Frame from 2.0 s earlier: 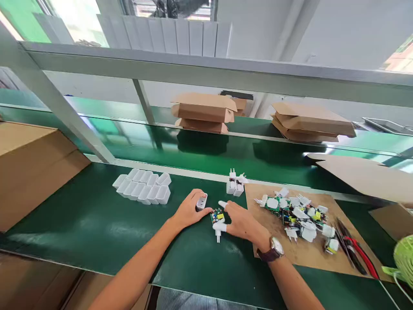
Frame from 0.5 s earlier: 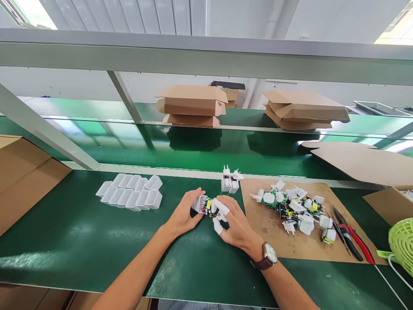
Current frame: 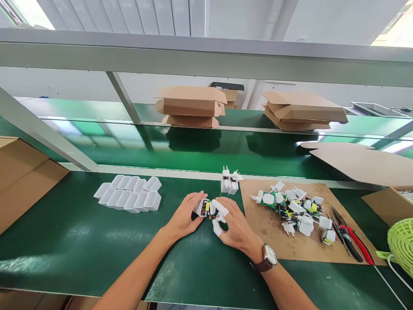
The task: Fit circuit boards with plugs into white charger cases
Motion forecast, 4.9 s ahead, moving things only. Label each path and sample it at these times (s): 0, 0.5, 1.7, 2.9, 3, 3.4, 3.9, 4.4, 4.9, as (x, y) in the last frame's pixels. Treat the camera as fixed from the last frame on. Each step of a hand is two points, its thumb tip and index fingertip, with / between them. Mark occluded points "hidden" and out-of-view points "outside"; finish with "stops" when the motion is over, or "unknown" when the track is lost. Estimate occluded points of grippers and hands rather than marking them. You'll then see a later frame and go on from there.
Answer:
left hand: (201, 212)/(204, 192) (204, 215)/(206, 194) (205, 213)/(210, 199) (209, 216)/(206, 196) (208, 216)/(206, 196) (209, 217)/(206, 196) (210, 218)/(207, 196) (210, 219)/(207, 196) (203, 213)/(205, 193)
right hand: (220, 218)/(212, 200) (220, 217)/(213, 198) (216, 218)/(209, 200) (220, 217)/(215, 199) (220, 217)/(215, 199) (221, 217)/(215, 198) (221, 217)/(217, 197) (220, 217)/(216, 197) (225, 208)/(216, 198)

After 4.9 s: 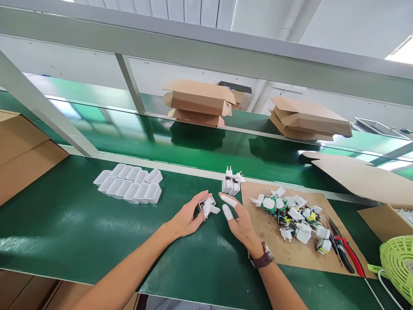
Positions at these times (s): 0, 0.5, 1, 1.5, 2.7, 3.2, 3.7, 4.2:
white charger case: (206, 206) (202, 204) (207, 205) (202, 206) (205, 205) (221, 183) stops
white charger case: (153, 194) (153, 194) (153, 194) (153, 194) (153, 194) (153, 194) (170, 197) (188, 200)
left hand: (203, 211)/(208, 191) (200, 204)/(202, 188) (200, 208)/(198, 183) (197, 199)/(201, 201) (208, 211)/(202, 191) (218, 188)/(214, 171) (157, 202)/(154, 191) (184, 208)/(186, 208)
right hand: (226, 208)/(219, 197) (210, 212)/(202, 206) (214, 213)/(206, 209) (210, 214)/(203, 206) (213, 205)/(206, 197) (237, 191)/(242, 177) unknown

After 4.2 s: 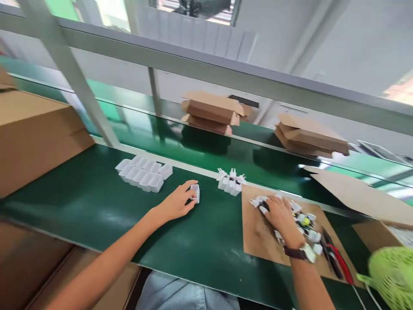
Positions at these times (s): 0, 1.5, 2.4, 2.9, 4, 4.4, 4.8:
white charger case: (195, 193) (204, 197) (206, 200) stops
left hand: (192, 199)/(193, 200) (206, 208)/(206, 184) (206, 206)/(212, 187) (207, 207)/(212, 186) (209, 210)/(212, 187) (208, 201)/(208, 183) (206, 199)/(204, 179)

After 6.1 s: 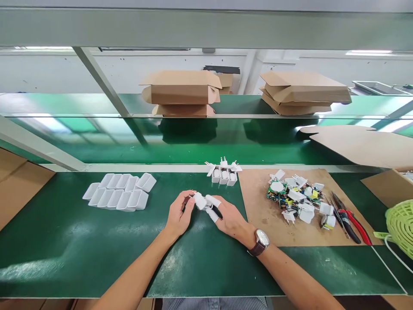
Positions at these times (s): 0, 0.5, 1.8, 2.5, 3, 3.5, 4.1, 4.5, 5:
white charger case: (203, 203) (205, 204) (208, 206) (208, 199) (212, 198) (205, 201) (206, 208) (205, 207) (194, 178)
left hand: (192, 199)/(196, 195) (194, 204)/(195, 189) (206, 212)/(195, 191) (212, 230)/(189, 185) (208, 230)/(187, 185) (210, 217)/(192, 186) (211, 217)/(192, 191) (209, 217)/(194, 192) (196, 183)/(185, 167)
right hand: (211, 210)/(203, 200) (214, 212)/(205, 209) (212, 200)/(202, 200) (214, 206)/(205, 201) (214, 205)/(207, 201) (211, 200)/(208, 191) (208, 204)/(200, 204) (207, 204)/(199, 202) (236, 183)/(239, 170)

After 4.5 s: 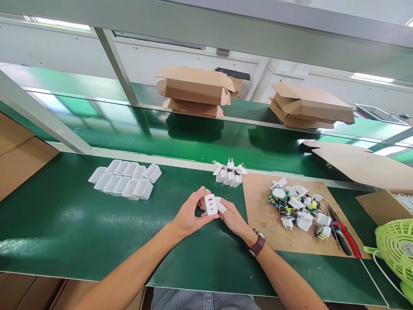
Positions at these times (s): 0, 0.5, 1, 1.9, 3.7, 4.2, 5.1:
white charger case: (210, 204) (200, 175) (214, 173) stops
white charger case: (152, 173) (152, 173) (152, 173) (199, 192) stops
circuit board with plug: hidden hidden hidden (278, 195) (213, 200) (212, 200) (216, 194)
circuit board with plug: hidden hidden hidden hidden (277, 168) (320, 163) (320, 163)
left hand: (214, 214)/(203, 187) (201, 180)/(192, 164) (206, 182)/(205, 166) (206, 200)/(202, 190) (202, 202)/(199, 182) (203, 205)/(200, 181) (199, 200)/(193, 175)
right hand: (213, 201)/(204, 199) (241, 185)/(245, 173) (238, 187)/(241, 173) (287, 195)/(279, 188) (281, 177)/(279, 174) (210, 211)/(207, 193) (223, 202)/(223, 185)

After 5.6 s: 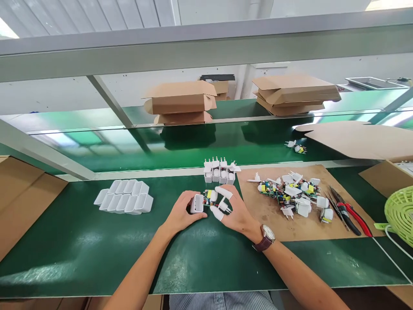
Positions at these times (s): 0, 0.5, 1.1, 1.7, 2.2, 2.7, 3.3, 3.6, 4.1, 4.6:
white charger case: (197, 203) (195, 205) (195, 205) (196, 205) (205, 206) stops
circuit board with plug: (210, 198) (203, 204) (204, 204) (204, 204) hidden hidden hidden hidden hidden hidden
left hand: (205, 213)/(200, 196) (201, 208)/(200, 193) (202, 208)/(200, 193) (203, 208)/(201, 192) (206, 215)/(207, 195) (197, 202)/(195, 184) (197, 213)/(191, 185) (193, 198)/(198, 198) (192, 199)/(195, 196) (192, 198)/(194, 201)
right hand: (215, 205)/(216, 188) (211, 213)/(205, 200) (210, 213)/(204, 199) (210, 211)/(205, 197) (213, 210)/(208, 195) (210, 208)/(201, 203) (212, 208)/(204, 207) (208, 209)/(201, 202) (209, 211)/(205, 201) (209, 210)/(206, 201)

